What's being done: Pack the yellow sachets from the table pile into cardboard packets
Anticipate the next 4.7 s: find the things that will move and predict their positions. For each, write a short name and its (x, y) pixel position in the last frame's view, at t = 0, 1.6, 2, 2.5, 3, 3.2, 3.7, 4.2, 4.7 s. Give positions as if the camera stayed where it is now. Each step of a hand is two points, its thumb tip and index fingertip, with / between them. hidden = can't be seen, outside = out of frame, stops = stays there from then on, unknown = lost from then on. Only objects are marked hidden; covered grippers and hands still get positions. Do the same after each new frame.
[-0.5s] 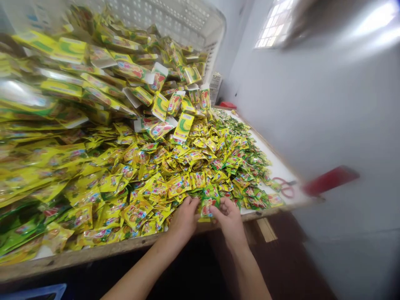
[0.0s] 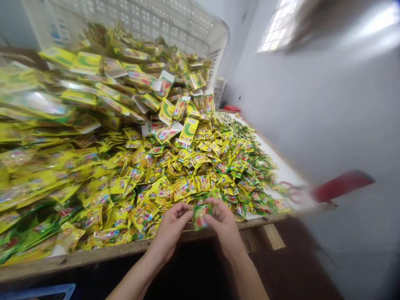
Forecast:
yellow cardboard packet: (189, 131) (181, 164) (170, 209) (178, 217) (177, 215) (176, 214) (177, 215) (177, 218) (175, 219)
green and yellow sachets: (201, 217) hidden (182, 223) (185, 214) hidden hidden hidden hidden hidden
left hand: (196, 211)/(195, 213) (187, 166)/(185, 163) (169, 212)/(171, 204) (177, 220)/(180, 214) unknown

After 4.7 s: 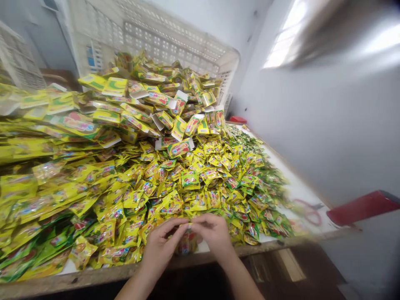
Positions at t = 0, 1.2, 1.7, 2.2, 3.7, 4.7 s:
yellow cardboard packet: (188, 238) (196, 235) hidden hidden hidden hidden
yellow cardboard packet: (180, 148) (180, 148) (180, 148) (180, 148) (183, 147) (186, 233)
green and yellow sachets: hidden hidden (224, 216) (222, 225) (217, 221) (190, 228)
left hand: (187, 226)/(190, 222) (191, 239)/(196, 228) unknown
right hand: (191, 225)/(192, 223) (199, 235)/(195, 236) (229, 214)/(229, 207) (230, 224)/(219, 219) (215, 229)/(213, 226) (196, 228)/(193, 228)

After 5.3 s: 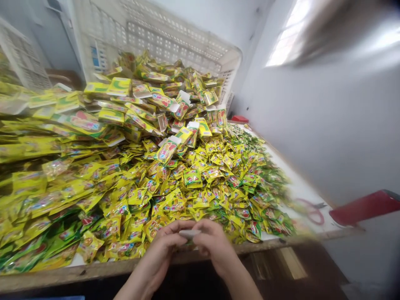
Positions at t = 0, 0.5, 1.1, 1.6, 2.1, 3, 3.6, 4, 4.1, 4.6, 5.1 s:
yellow cardboard packet: (167, 151) (167, 151) (167, 151) (167, 151) (167, 151) (168, 147) (193, 225) (191, 232) (189, 233) (188, 227) (187, 236)
green and yellow sachets: hidden hidden hidden (215, 208) (182, 206) (197, 219) (203, 214) (198, 218) (190, 221) hidden hidden
left hand: (187, 235)/(195, 223) (187, 223)/(188, 215) (187, 235)/(193, 226) unknown
right hand: (193, 235)/(192, 234) (192, 223)/(192, 219) (196, 229)/(195, 228) (221, 209)/(214, 204) (184, 206)/(186, 198) (196, 219)/(195, 219) (204, 211)/(200, 212) (202, 218)/(199, 212) (195, 217)/(192, 216) (187, 227)/(187, 230) (199, 231)/(195, 226)

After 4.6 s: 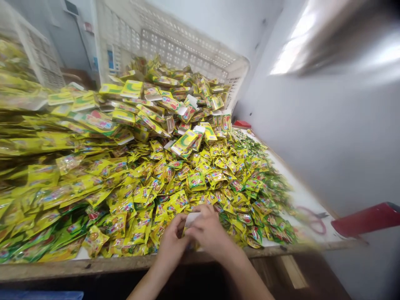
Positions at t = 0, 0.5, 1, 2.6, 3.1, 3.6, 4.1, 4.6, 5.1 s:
yellow cardboard packet: (192, 227) (191, 236) (193, 232) (189, 228) hidden hidden hidden hidden hidden
yellow cardboard packet: (185, 142) (185, 142) (185, 142) (185, 142) (185, 142) (185, 142) (185, 142) (185, 166) (192, 227)
yellow sachets: hidden hidden hidden hidden (249, 215) (205, 227) (207, 222) (208, 231) (209, 214)
left hand: (197, 230)/(195, 223) (194, 232)/(197, 225) (191, 217)/(192, 213) (189, 235)/(186, 216) unknown
right hand: (190, 226)/(191, 229) (203, 231)/(198, 226) (200, 216)/(196, 216) (249, 205)/(254, 209) (245, 213)/(253, 204) (211, 229)/(215, 211) (210, 231)/(209, 227) (208, 236)/(208, 236) (211, 218)/(210, 211)

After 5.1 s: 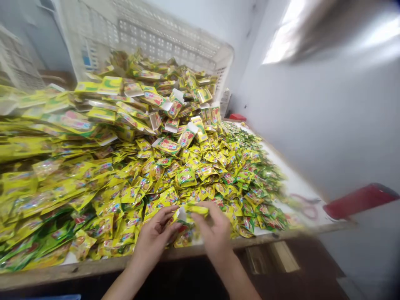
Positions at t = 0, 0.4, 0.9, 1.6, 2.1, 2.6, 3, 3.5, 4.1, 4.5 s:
yellow cardboard packet: (181, 225) (171, 227) (166, 232) (159, 232) (162, 231) stops
yellow sachets: (197, 211) (179, 215) (170, 221) (156, 230) (159, 230) (160, 229) (162, 229) hidden hidden hidden
left hand: (182, 223)/(181, 209) (170, 226)/(170, 211) (167, 232)/(169, 220) (159, 230)/(157, 238) (160, 234)/(163, 231) (161, 235)/(167, 224) (162, 236)/(165, 235) (161, 234)/(168, 224) (159, 226)/(163, 215) (162, 221)/(164, 211)
right hand: (198, 214)/(197, 208) (184, 218)/(178, 211) (176, 225)/(170, 219) (168, 232)/(157, 233) (173, 228)/(165, 231) (164, 235)/(161, 231) (166, 233)/(169, 229) (163, 247)/(166, 246) (173, 224)/(166, 219) (167, 223)/(167, 217)

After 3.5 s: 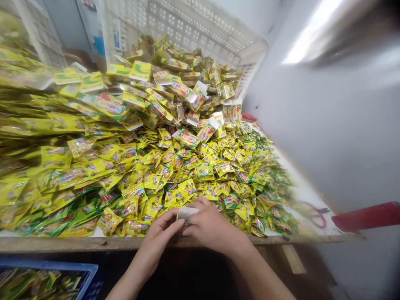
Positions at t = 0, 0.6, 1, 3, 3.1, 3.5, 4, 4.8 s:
green and yellow sachets: hidden hidden hidden (232, 202) (231, 207) (229, 213) (217, 215) (225, 217)
left hand: (186, 219)/(190, 211) (182, 212)/(184, 202) (185, 208)/(184, 199) (178, 225)/(175, 220) (212, 213)/(208, 214) (221, 216)/(215, 219) (218, 218)/(214, 218) (187, 130)/(180, 130)
right hand: (186, 232)/(188, 231) (194, 212)/(189, 206) (189, 210)/(188, 205) (233, 199)/(232, 200) (229, 205)/(228, 202) (235, 212)/(234, 204) (219, 221)/(221, 205) (228, 220)/(224, 214)

